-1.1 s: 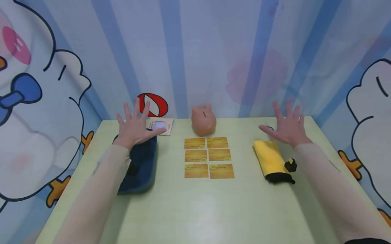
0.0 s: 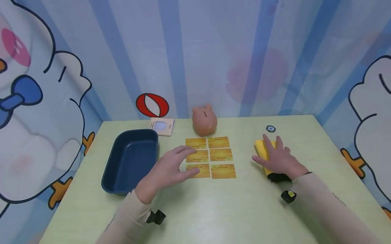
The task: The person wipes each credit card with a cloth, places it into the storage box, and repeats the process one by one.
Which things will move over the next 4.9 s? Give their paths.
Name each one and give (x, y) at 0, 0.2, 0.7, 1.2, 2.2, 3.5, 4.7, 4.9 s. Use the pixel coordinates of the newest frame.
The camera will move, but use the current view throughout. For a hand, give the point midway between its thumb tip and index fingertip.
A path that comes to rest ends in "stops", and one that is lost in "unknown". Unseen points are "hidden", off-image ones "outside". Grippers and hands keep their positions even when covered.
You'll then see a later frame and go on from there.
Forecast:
yellow cloth with black trim: (269, 157) (269, 157) (269, 157) (266, 154) (263, 157) (249, 141) (210, 137) (207, 136)
gold credit card: (199, 171) (199, 171) (199, 171) (199, 171) (198, 173) (208, 145) hidden hidden
left hand: (198, 159) (199, 165) (193, 167) (193, 166) (193, 169) (202, 140) (203, 134) (202, 133)
right hand: (253, 144) (251, 147) (253, 148) (253, 150) (254, 151) (242, 132) (205, 141) (204, 140)

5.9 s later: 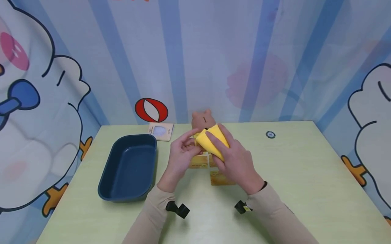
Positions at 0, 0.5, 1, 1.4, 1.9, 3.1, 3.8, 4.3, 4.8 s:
yellow cloth with black trim: (214, 142) (220, 140) (228, 138) (233, 136) (234, 135) (226, 138) (213, 144) stops
gold credit card: (199, 139) (202, 139) (206, 139) (207, 141) (207, 146) (211, 144) (198, 147) (199, 146) hidden
right hand: (209, 142) (214, 139) (221, 134) (225, 130) (227, 130) (220, 135) (207, 146) stops

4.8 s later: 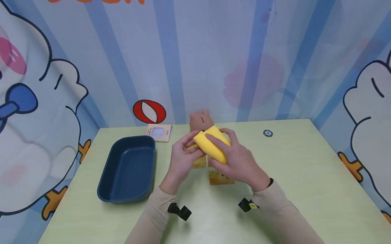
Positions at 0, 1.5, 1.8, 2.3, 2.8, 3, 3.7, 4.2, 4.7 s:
yellow cloth with black trim: (212, 144) (222, 139) (226, 137) (233, 133) stops
gold credit card: hidden (204, 139) (204, 139) (194, 141) (152, 144) (140, 147) (137, 157) (141, 156) (143, 157)
left hand: (201, 138) (197, 135) (195, 135) (184, 137) (148, 138) (138, 140) (136, 152) (141, 154) (145, 154)
right hand: (207, 146) (214, 137) (219, 134) (225, 129) stops

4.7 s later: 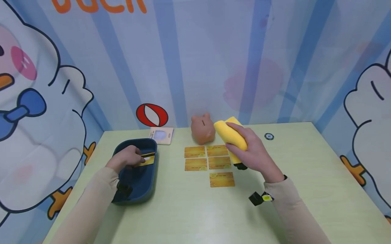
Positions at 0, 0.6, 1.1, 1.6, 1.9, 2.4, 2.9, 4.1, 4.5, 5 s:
left hand: (147, 156) (148, 156) (147, 154) (164, 137) (187, 143) (201, 152) (195, 158) (192, 161) stops

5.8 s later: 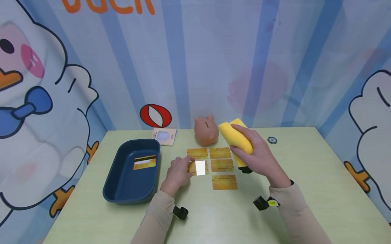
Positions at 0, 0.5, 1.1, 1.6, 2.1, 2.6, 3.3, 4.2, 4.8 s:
yellow cloth with black trim: (237, 139) (237, 139) (232, 141) (226, 144) (218, 149) (217, 149) (215, 147) (219, 145) (222, 143)
gold credit card: (198, 168) (197, 169) (200, 154) (207, 150) (204, 156) hidden hidden (202, 146) (204, 145)
left hand: (194, 164) (192, 162) (196, 149) (203, 144) (206, 143) (205, 143) (206, 140) (202, 140) (199, 138)
right hand: (228, 135) (229, 136) (225, 138) (219, 144) (213, 149) (211, 151) (209, 148) (213, 146) (216, 144)

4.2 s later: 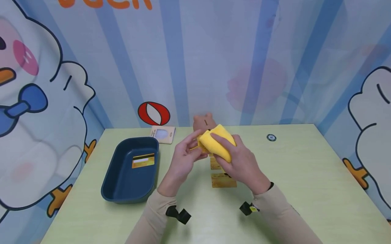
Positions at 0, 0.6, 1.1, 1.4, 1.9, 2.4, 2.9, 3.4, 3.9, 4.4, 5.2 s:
yellow cloth with black trim: (218, 144) (221, 141) (225, 139) (228, 138) (235, 135) (234, 134) (234, 134) (233, 134) (230, 136) (216, 144) (213, 148)
right hand: (212, 145) (215, 142) (219, 140) (222, 138) (227, 134) (226, 134) (226, 134) (225, 135) (223, 137) (211, 147) (207, 150)

